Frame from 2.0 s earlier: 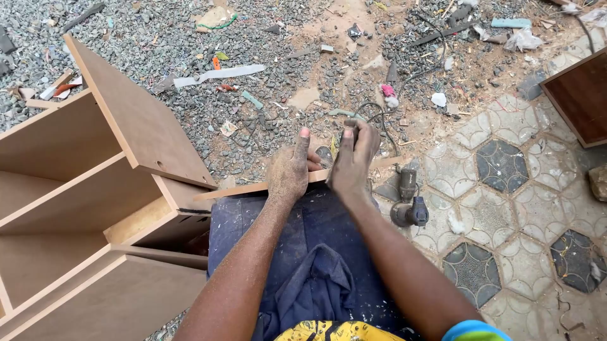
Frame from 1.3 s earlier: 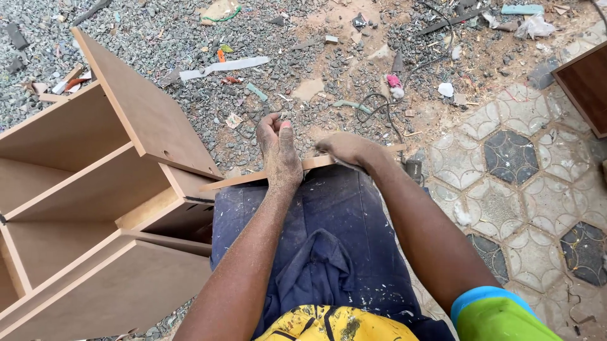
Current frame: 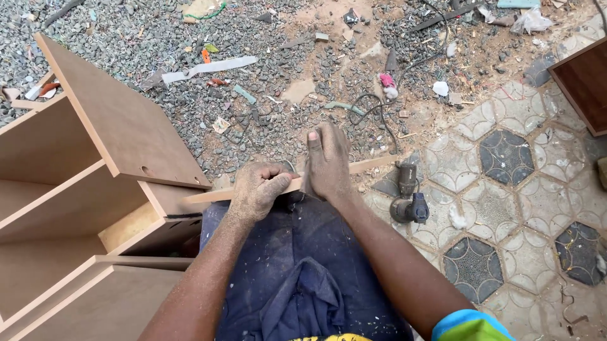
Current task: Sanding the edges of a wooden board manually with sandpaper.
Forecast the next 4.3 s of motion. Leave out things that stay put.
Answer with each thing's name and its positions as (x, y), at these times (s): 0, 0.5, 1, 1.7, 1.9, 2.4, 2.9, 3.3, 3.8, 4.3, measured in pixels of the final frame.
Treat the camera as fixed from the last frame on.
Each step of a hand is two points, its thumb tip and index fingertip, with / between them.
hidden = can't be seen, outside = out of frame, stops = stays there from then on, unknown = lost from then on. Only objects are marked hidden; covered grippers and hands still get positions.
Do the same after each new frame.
light brown wooden board: (296, 183) (289, 183) (288, 191) (283, 185) (284, 185) (277, 189) (274, 189) (269, 194) (268, 191) (262, 200)
folded sandpaper piece: (315, 164) (319, 157) (350, 169) (331, 186) (333, 181) (311, 180) (341, 168) (323, 172) (315, 182) (317, 177)
left hand: (287, 179)/(286, 191) (294, 177)/(289, 190) (305, 182)/(293, 194) (305, 173)/(293, 174) (304, 177)/(293, 177) (317, 139)/(297, 137) (310, 148)/(301, 158) (309, 149)/(297, 164) (308, 146)/(300, 165) (304, 145)/(295, 177)
right hand: (312, 132)/(313, 139) (306, 133)/(308, 130) (338, 182)/(346, 163) (333, 194)/(331, 179) (328, 186)/(334, 176) (313, 189)/(311, 171) (340, 179)/(345, 162) (322, 188)/(327, 167) (311, 201)/(318, 177) (313, 185)/(312, 170)

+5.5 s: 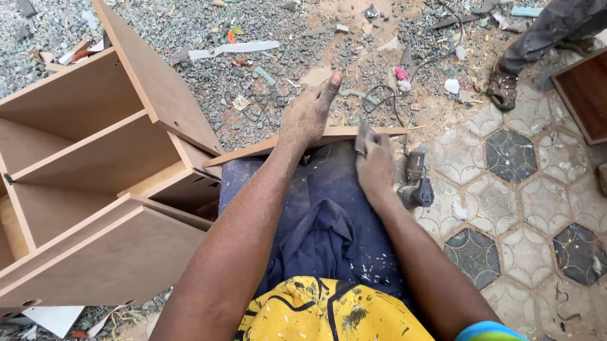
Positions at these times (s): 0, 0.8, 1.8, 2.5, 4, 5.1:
light brown wooden board: (307, 138) (318, 137) (325, 134) stops
folded sandpaper piece: (364, 137) (359, 130) (340, 139) (344, 130) (363, 126) (367, 117)
left hand: (342, 77)/(332, 112) (328, 77)/(326, 95) (352, 91)/(330, 116) (355, 84)/(332, 105) (343, 74)/(328, 92) (332, 66)/(327, 77)
right hand: (360, 153)/(360, 142) (354, 129)/(349, 121) (351, 156)/(347, 126) (342, 154)/(352, 123) (366, 148)/(365, 123) (355, 152)/(376, 110)

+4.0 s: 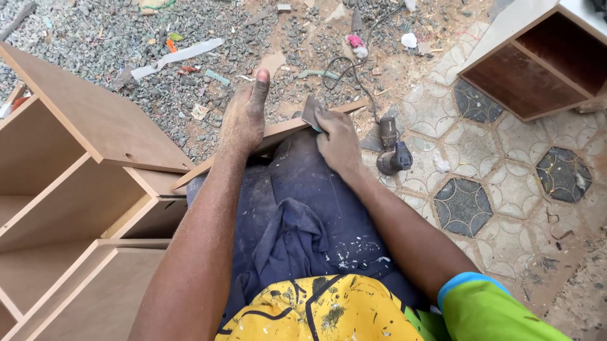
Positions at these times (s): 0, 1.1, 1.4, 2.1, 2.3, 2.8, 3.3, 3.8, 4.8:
light brown wooden board: (272, 134) (269, 134) (275, 133) (274, 136) (268, 137) (259, 142) (257, 144) (260, 143) (264, 142)
folded sandpaper piece: (314, 114) (315, 104) (318, 101) (316, 117) (334, 108) (321, 110) (287, 122) (309, 116) (306, 129)
left hand: (263, 71)/(265, 90) (245, 68)/(257, 76) (269, 73)/(260, 79) (286, 76)/(297, 117) (278, 73)/(295, 120) (276, 71)/(291, 111) (270, 65)/(285, 94) (285, 86)/(282, 105) (273, 124)/(272, 134)
right hand: (323, 134)/(315, 110) (312, 143)/(322, 93) (308, 143)/(325, 92) (296, 119)/(316, 120) (322, 102)/(340, 111) (305, 105)/(329, 109) (282, 125)/(296, 112) (293, 123)/(315, 112) (301, 155)/(311, 115)

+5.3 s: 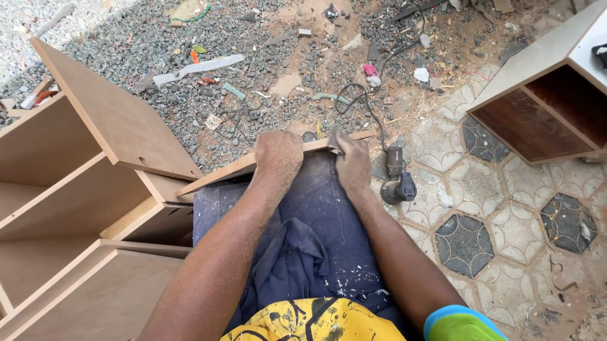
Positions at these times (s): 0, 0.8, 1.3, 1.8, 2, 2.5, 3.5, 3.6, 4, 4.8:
light brown wooden board: (277, 156) (281, 150) (287, 154) (290, 155) (289, 155) (280, 146) (280, 146) (283, 142) stops
folded sandpaper piece: (336, 141) (315, 145) (345, 140) (326, 152) (350, 138) (333, 127) (342, 131) (312, 138) (327, 123) (348, 107)
left hand: (286, 147)/(287, 156) (283, 147)/(283, 155) (282, 154)/(283, 164) (282, 155)/(280, 166) (284, 155)/(282, 166) (268, 137)/(261, 144) (264, 141)/(260, 147) (268, 133)/(265, 144) (279, 136)/(266, 142) (281, 141)/(277, 154)
right hand: (343, 155)/(337, 135) (324, 164)/(311, 142) (357, 142)/(338, 134) (334, 159)/(314, 138) (346, 156)/(335, 125) (320, 151)/(342, 106) (326, 152)/(338, 100) (301, 158)/(305, 100) (322, 102)/(331, 88) (346, 93)/(350, 97)

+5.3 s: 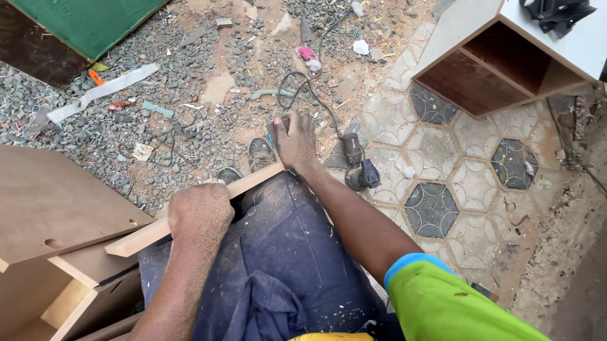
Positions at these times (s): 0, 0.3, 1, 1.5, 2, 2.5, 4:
light brown wooden board: (218, 196) (225, 192) (229, 192) (221, 203) (229, 210) (213, 211) (219, 209)
folded sandpaper piece: (278, 134) (238, 151) (296, 132) (287, 158) (262, 204) (268, 181) (300, 175)
left hand: (214, 200)/(214, 211) (219, 196)/(220, 207) (228, 194)/(230, 205) (230, 196)/(232, 206) (231, 203)/(234, 208) (226, 204)/(227, 210) (247, 200)/(230, 203)
right hand: (275, 120)/(284, 120) (236, 133)/(243, 130) (297, 122)/(304, 117) (282, 146)/(287, 154) (255, 228)/(246, 189) (248, 187)/(274, 162) (286, 188)/(294, 163)

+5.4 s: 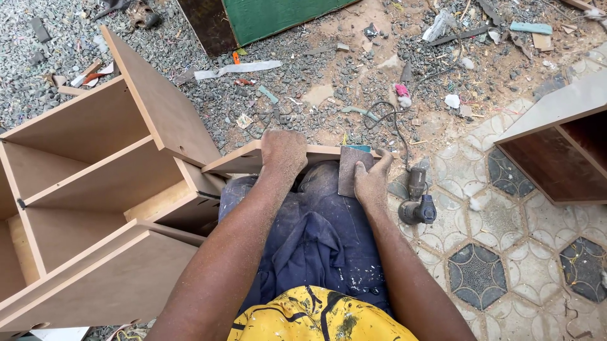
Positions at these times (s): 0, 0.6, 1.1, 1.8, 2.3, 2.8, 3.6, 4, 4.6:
folded sandpaper piece: (354, 170) (352, 160) (342, 159) (349, 158) (359, 155) (373, 158) (336, 152) (364, 152) (331, 153)
left hand: (292, 143)/(292, 152) (293, 145)/(293, 151) (294, 144)/(294, 152) (322, 152)/(299, 155) (307, 154)/(297, 154) (306, 152)/(299, 156) (304, 152)/(300, 158) stops
right hand: (360, 164)/(378, 149) (338, 165)/(356, 159) (329, 171)/(349, 153) (337, 164)/(347, 160) (352, 162)/(354, 158) (362, 163)/(363, 158) (327, 164)/(328, 157) (355, 160)/(356, 156) (315, 144)/(329, 154)

